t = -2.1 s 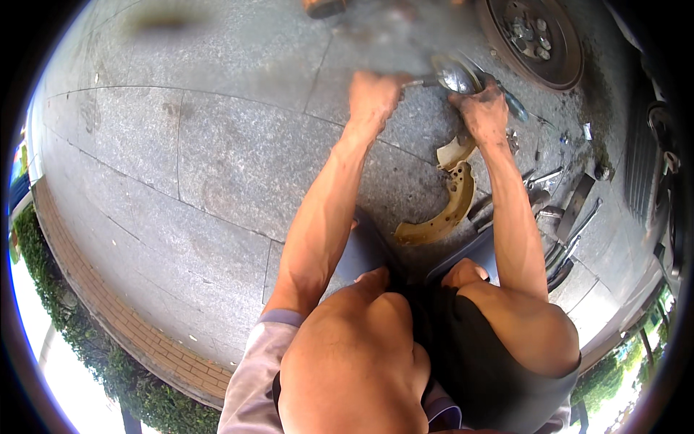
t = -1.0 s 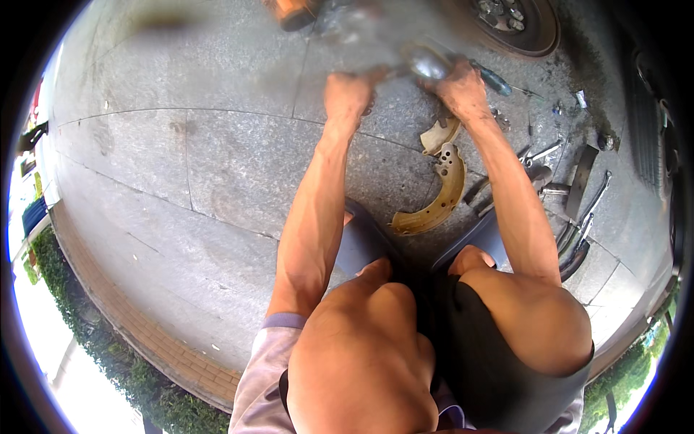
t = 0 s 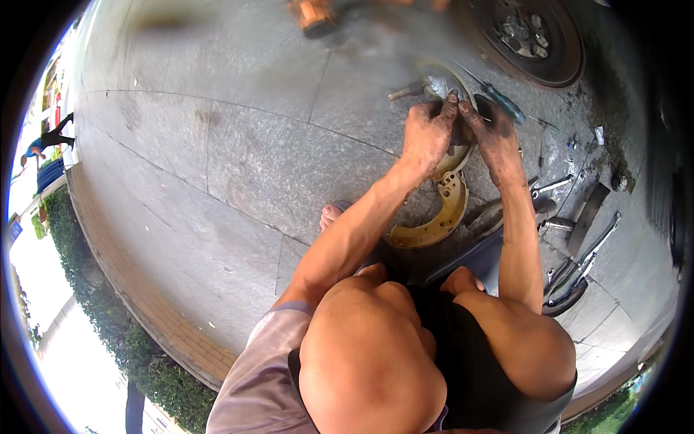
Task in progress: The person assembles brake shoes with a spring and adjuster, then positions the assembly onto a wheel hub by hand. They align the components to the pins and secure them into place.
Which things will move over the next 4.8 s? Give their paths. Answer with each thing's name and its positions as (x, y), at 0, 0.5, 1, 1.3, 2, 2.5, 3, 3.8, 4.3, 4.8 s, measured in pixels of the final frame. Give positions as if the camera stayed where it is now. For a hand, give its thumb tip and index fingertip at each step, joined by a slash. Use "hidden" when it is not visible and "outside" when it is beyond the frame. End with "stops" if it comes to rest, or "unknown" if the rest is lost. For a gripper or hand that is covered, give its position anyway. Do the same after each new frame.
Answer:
yellow brake shoe with dark lever: (461, 122) (469, 117) (444, 132) (388, 111) (342, 153) stops
metal adjuster rod with spring: (408, 91) (425, 74) (403, 85) (395, 94) (380, 113) (383, 112) (380, 110) (389, 111) stops
small forked metal adjuster end: hidden hidden hidden (487, 144) (487, 144) (487, 144) (490, 143) (493, 142) (435, 104) (417, 110)
left hand: (453, 97)/(458, 121) (436, 86)/(468, 120) (416, 95)/(418, 126) (312, 117)/(317, 124) (344, 130)/(325, 107) (355, 127)/(339, 102) (370, 127)/(365, 97) (390, 118)/(387, 101) (394, 115)/(390, 99) (394, 119)/(389, 106)
right hand: (463, 106)/(478, 101) (463, 163)/(462, 133) (423, 165)/(438, 129) (370, 156)/(397, 101) (398, 142)/(411, 120) (415, 115)/(407, 92) (459, 114)/(461, 90) (502, 150)/(502, 131) (464, 127)/(456, 101) (455, 124)/(432, 98)

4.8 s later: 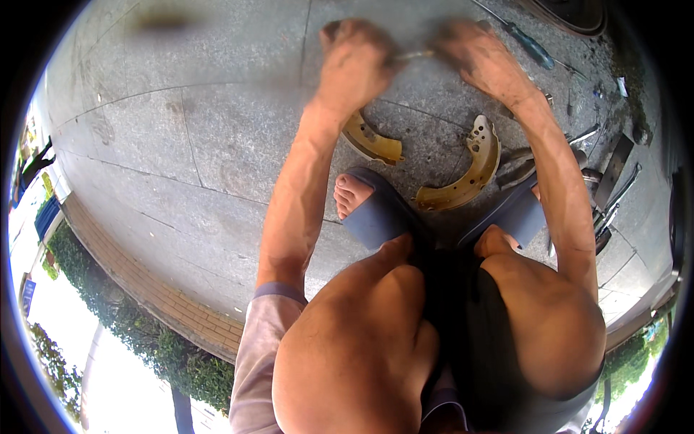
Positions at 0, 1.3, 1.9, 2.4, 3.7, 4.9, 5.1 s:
yellow brake shoe with dark lever: (349, 111) (346, 110) (357, 95) (355, 97) (345, 98) stops
yellow brake shoe with perforated end: (476, 174) (476, 174) (477, 171) (495, 166) (499, 121) (495, 124) (491, 127)
metal adjuster rod with spring: (401, 58) (399, 60) (426, 52) hidden hidden hidden hidden
left hand: (402, 66)/(393, 51) (397, 62)/(389, 45) (421, 53)/(425, 39) (412, 52)/(429, 48) (427, 84)/(441, 61) (428, 82)/(441, 72) (429, 84)/(442, 76)
right hand: (470, 66)/(440, 38) (505, 133)/(518, 125) (463, 163)/(504, 147) (490, 155)/(523, 136) (490, 109)/(514, 88) (482, 110)/(501, 74) (478, 110)/(497, 72)

